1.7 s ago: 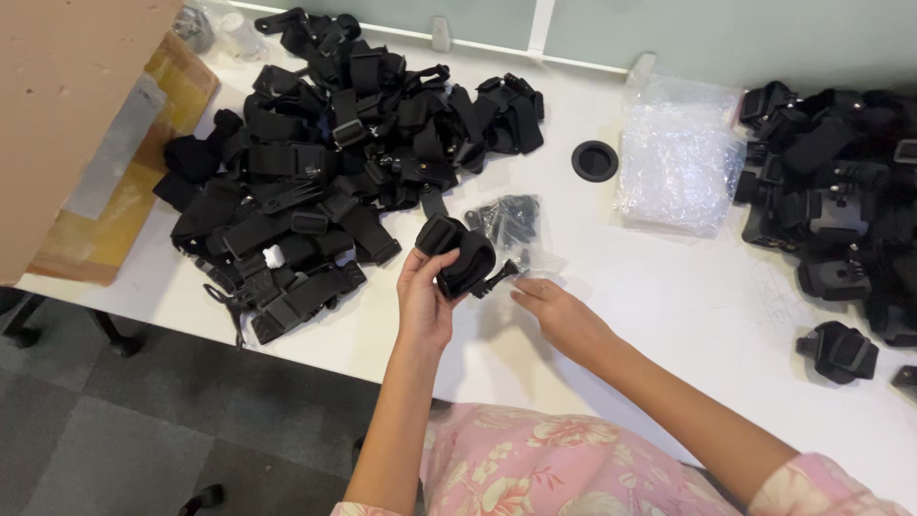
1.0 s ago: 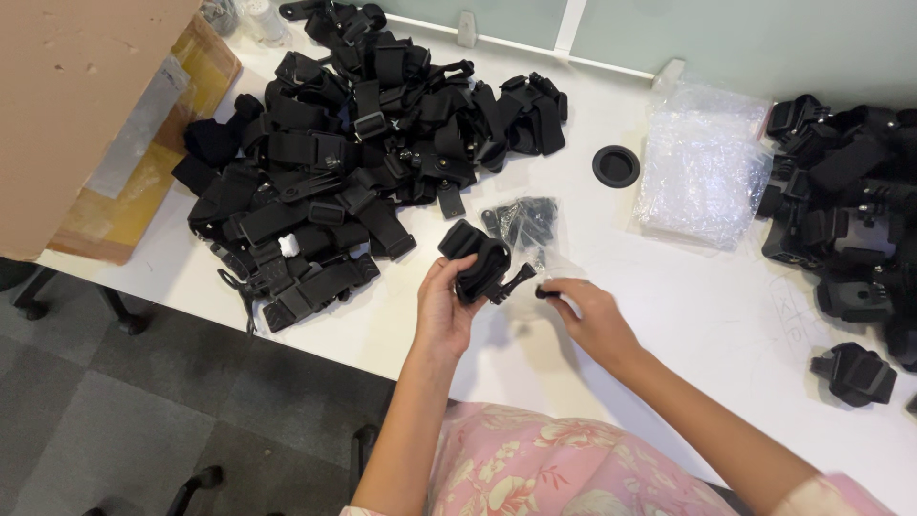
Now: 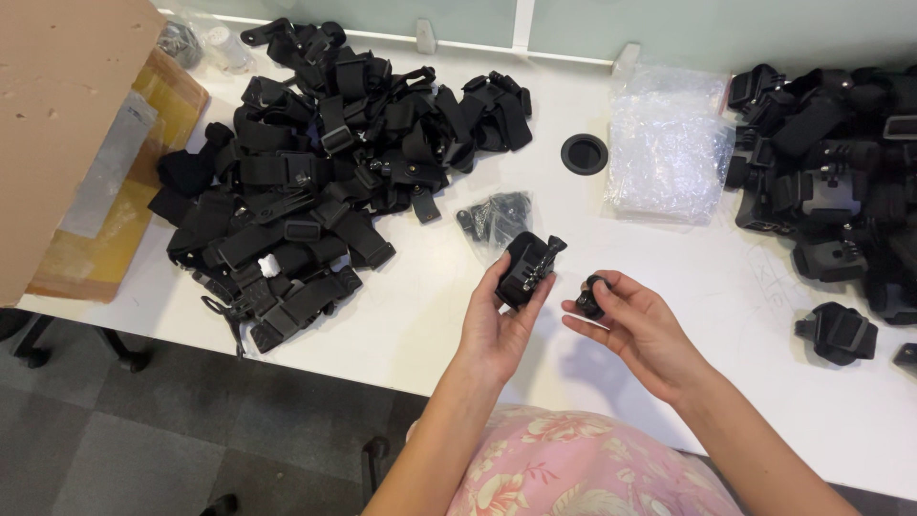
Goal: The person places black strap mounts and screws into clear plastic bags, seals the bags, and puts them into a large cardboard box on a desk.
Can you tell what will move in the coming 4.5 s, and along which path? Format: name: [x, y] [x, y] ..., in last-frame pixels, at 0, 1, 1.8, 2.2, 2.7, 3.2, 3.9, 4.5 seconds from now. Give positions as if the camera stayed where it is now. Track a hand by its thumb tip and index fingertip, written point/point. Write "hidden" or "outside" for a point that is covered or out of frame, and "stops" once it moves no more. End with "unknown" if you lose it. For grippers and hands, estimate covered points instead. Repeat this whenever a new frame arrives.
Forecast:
black strap mount with thumbscrew: [524, 268] [548, 261] [547, 261] [557, 276] [563, 271] [571, 263] [553, 253] [491, 258]
small black screw adapter: [589, 297] [587, 290] [608, 304] [598, 308] [583, 296] [579, 287] [577, 281] [530, 289]
left hand: [501, 257]/[527, 269] [537, 256]/[539, 270] [537, 254]/[548, 257] [522, 267]/[571, 269] [517, 239]/[583, 267] [533, 236]/[584, 256] [525, 234]/[545, 254] [453, 233]/[500, 260]
right hand: [602, 287]/[590, 287] [573, 298]/[596, 289] [584, 302]/[602, 291] [577, 309]/[596, 286] [572, 310]/[581, 275] [578, 306]/[591, 286] [580, 303]/[584, 278] [543, 287]/[534, 284]

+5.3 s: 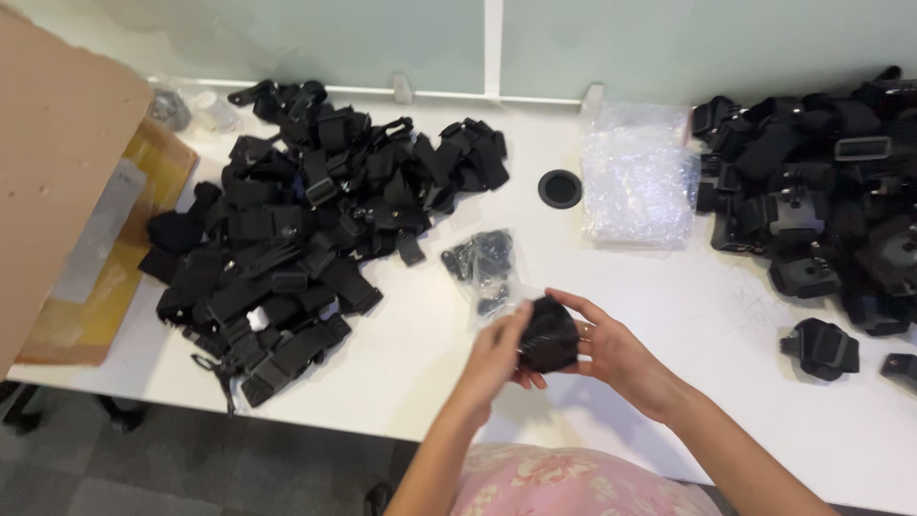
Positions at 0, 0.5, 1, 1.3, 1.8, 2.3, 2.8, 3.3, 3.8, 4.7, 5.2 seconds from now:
black strap mount with thumbscrew: [546, 335] [656, 329] [668, 345] [679, 349] [699, 365] [698, 379] [688, 374] [673, 380] [650, 377] [690, 361] [692, 332]
clear zip bag: hidden hidden hidden [648, 175] [618, 292] [602, 293] [595, 295] [591, 294] [627, 300] [642, 305] [630, 322]
left hand: [522, 305]/[543, 333] [647, 298]/[614, 329] [614, 235]/[621, 218] [639, 217]/[643, 207] [583, 255]/[571, 247] [636, 347]/[621, 320] [626, 346]/[615, 339] [625, 342]/[617, 344] [634, 340]/[622, 338] [603, 320]/[632, 305] [619, 339]/[625, 314]
right hand: [591, 323]/[546, 293] [691, 309]/[651, 310] [711, 331]/[667, 328] [721, 335]/[673, 334] [742, 353]/[699, 351] [740, 369]/[700, 369] [729, 362]/[688, 360] [706, 362]/[682, 349] [647, 335]/[638, 348] [682, 336]/[685, 340] [784, 316]/[705, 289]

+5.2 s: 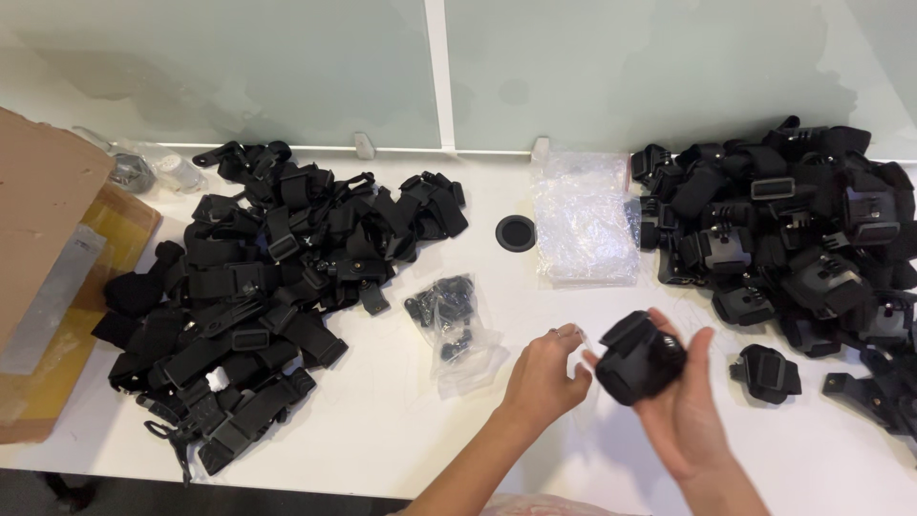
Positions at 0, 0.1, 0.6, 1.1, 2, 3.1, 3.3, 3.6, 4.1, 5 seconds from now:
black strap mount with thumbscrew: [639, 358] [619, 358] [611, 354] [593, 370] [586, 374] [567, 366] [566, 375] [572, 385] [556, 383] [563, 367]
clear zip bag: [585, 353] [576, 356] [590, 387] [569, 361] [577, 371] [569, 367] [569, 373] [573, 386] [564, 382] [571, 369]
left hand: [576, 369]/[580, 344] [568, 366]/[580, 355] [563, 373]/[573, 349] [560, 373]/[567, 327] [561, 380]/[571, 342] [549, 350]/[548, 335] [548, 347]/[536, 346] [565, 387]/[524, 378] [530, 378]/[531, 366] [536, 361]/[529, 353]
right hand: [714, 338]/[647, 317] [687, 340]/[635, 323] [603, 362]/[628, 334] [574, 376]/[587, 341] [586, 371]/[589, 354] [591, 398]/[599, 391] [601, 397]/[599, 389] [615, 394]/[620, 383] [630, 374]/[622, 363] [622, 368]/[622, 362]

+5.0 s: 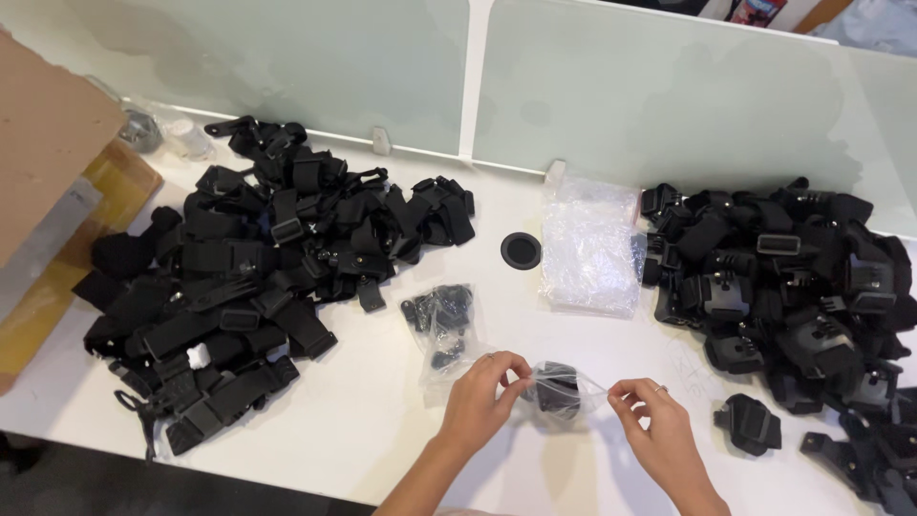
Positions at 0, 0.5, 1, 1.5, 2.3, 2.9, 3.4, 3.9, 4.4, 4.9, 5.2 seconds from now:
black strap mount with thumbscrew: [555, 391] [560, 391] [557, 389] [559, 391] [558, 397] [564, 404] [573, 393] [600, 321] [585, 335] [422, 309] [281, 287]
clear zip bag: [562, 394] [564, 394] [558, 391] [560, 394] [558, 399] [564, 405] [573, 395] [604, 318] [582, 331] [423, 305] [279, 283]
left hand: [529, 383]/[523, 373] [536, 385]/[534, 381] [535, 388]/[535, 368] [540, 389]/[536, 384] [552, 395]/[547, 392] [558, 403]/[558, 397] [571, 385]/[556, 373] [607, 297]/[556, 285] [570, 314]/[534, 291] [350, 286]/[316, 293] [204, 262]/[153, 273]
right hand: [612, 400]/[612, 394] [607, 396]/[609, 395] [592, 397]/[600, 383] [590, 395]/[594, 392] [574, 411]/[582, 402] [569, 410]/[577, 407] [586, 403]/[601, 394] [622, 309]/[675, 301] [591, 318]/[641, 300] [451, 284]/[507, 278] [302, 248]/[358, 250]

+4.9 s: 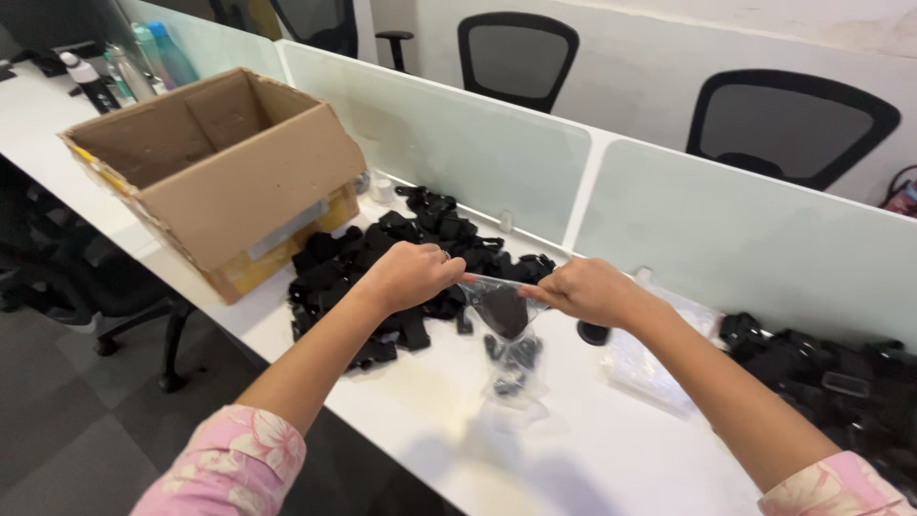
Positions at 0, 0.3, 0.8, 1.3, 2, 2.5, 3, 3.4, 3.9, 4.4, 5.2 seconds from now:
black strap mount with thumbscrew: [500, 308] [423, 260] [272, 185] [218, 109] [141, 44] [243, 99] [268, 161] [265, 172] [303, 182] [324, 177] hidden
clear zip bag: [502, 305] [423, 257] [272, 176] [221, 97] [145, 39] [247, 95] [270, 160] [266, 172] [306, 182] [326, 179] hidden
left hand: [461, 277]/[439, 274] [389, 233]/[363, 231] [246, 152]/[251, 141] [249, 137]/[232, 87] [164, 65]/[133, 37] [243, 118]/[228, 87] [283, 128]/[271, 116] [277, 187]/[291, 163] [306, 189]/[318, 187] [332, 183]/[340, 174] [307, 164]/[308, 156]
right hand: [525, 295]/[566, 310] [446, 238]/[474, 255] [288, 133]/[296, 172] [254, 82]/[256, 117] [256, 82]/[267, 88] [286, 110]/[281, 113] [295, 118]/[287, 118] [297, 117]/[290, 119] [289, 114]/[282, 118] [279, 113]/[273, 116] [275, 118]/[269, 118]

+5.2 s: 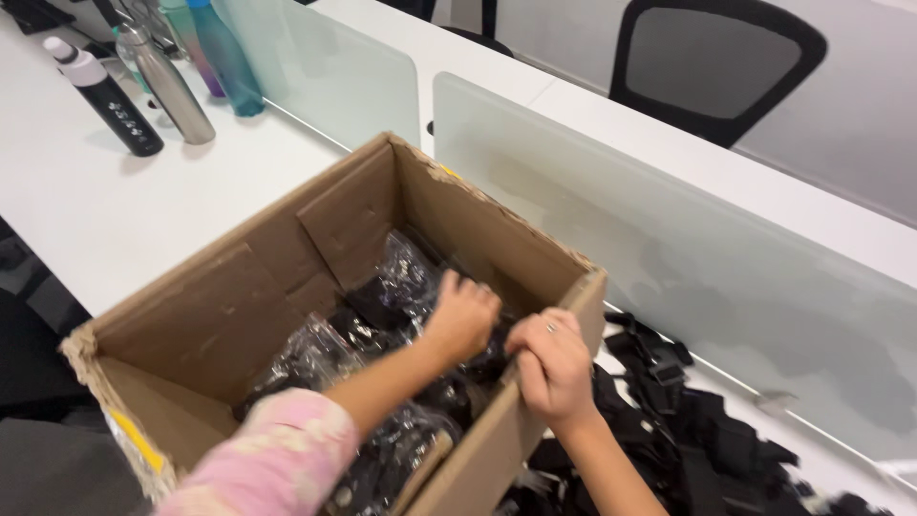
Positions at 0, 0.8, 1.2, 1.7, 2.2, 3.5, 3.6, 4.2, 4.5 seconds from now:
left hand: [487, 318]/[487, 302] outside outside outside outside outside outside outside outside
right hand: [526, 345]/[517, 347] outside outside outside outside outside outside outside outside

